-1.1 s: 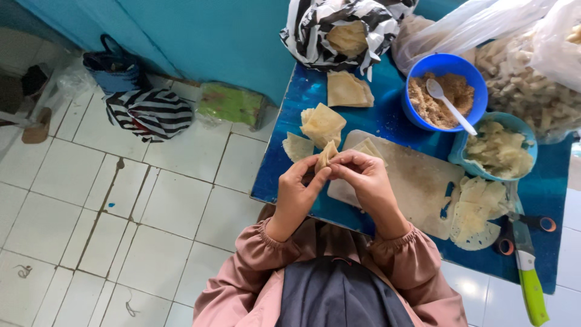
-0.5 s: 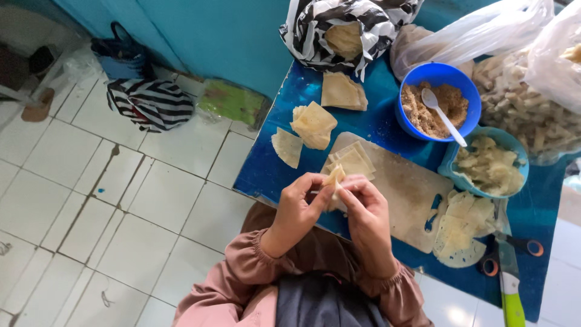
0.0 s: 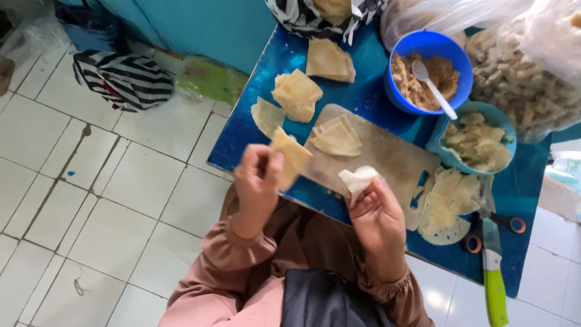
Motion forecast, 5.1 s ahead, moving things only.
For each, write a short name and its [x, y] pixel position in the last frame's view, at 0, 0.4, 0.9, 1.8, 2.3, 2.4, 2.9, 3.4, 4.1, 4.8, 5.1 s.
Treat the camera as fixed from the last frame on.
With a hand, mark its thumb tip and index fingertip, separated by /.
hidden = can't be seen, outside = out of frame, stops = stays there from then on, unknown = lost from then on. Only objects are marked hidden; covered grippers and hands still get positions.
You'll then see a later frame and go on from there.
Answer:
stack of folded yellow pastry wrappers: [289, 157] [273, 139] [273, 139] [273, 139] [272, 142] [272, 143] [269, 142] [261, 142] [268, 148] [272, 149] [263, 150]
thin pale folded pastry wrapper: [358, 180] [376, 188] [313, 198] [324, 147] [332, 146] [332, 146] [332, 146] [332, 146] [332, 146] hidden hidden
thin pale folded pastry wrapper: hidden hidden hidden hidden hidden hidden [304, 139] hidden hidden [331, 135] [290, 177]
left hand: [278, 152]/[273, 157] [289, 173]/[289, 154] [306, 194]/[315, 181] [300, 147]/[297, 138] [247, 137]/[249, 129] [261, 141]/[256, 131] [258, 134]/[258, 130] [262, 145]/[257, 140] [265, 146]/[266, 144] [266, 141]/[255, 145] [266, 158]/[281, 150]
right hand: [380, 183]/[372, 177] [373, 196]/[380, 200] [323, 200]/[319, 192] [340, 150]/[342, 147] [275, 142]/[279, 139] [282, 143]/[285, 140] [334, 135]/[328, 129] [273, 148]/[274, 140] [279, 149]/[279, 144] [362, 133]/[361, 128] [296, 159]/[299, 160]

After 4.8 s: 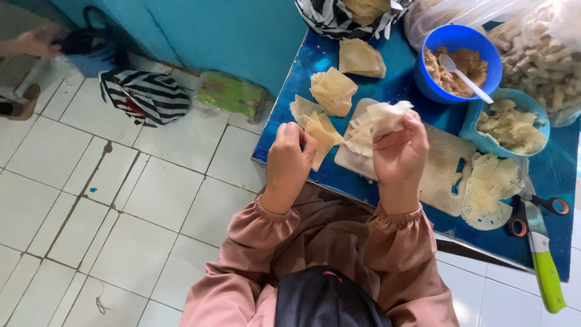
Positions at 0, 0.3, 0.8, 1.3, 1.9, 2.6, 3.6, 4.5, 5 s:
stack of folded yellow pastry wrappers: [321, 138] [317, 137] [317, 137] [317, 137] [317, 137] [315, 137] [316, 126] stops
thin pale folded pastry wrapper: [385, 118] [361, 152] [357, 169] [374, 147] [364, 143] [364, 143] hidden hidden hidden
thin pale folded pastry wrapper: hidden hidden hidden hidden hidden hidden [376, 144] [378, 171] [369, 152]
left hand: [310, 134]/[300, 138] [315, 148]/[326, 141] [352, 161]/[359, 153] [359, 148]/[357, 150] [287, 129]/[287, 123] [306, 139]/[305, 131] [301, 129]/[296, 119] [351, 175]/[358, 170] [300, 125]/[294, 116]
right hand: [407, 119]/[406, 114] [348, 145]/[353, 144] [362, 169]/[363, 164] [382, 146]/[384, 143] [364, 150]/[366, 146] [327, 136]/[325, 138] [396, 144]/[388, 138] [395, 177]/[397, 173] [441, 158]/[448, 146]

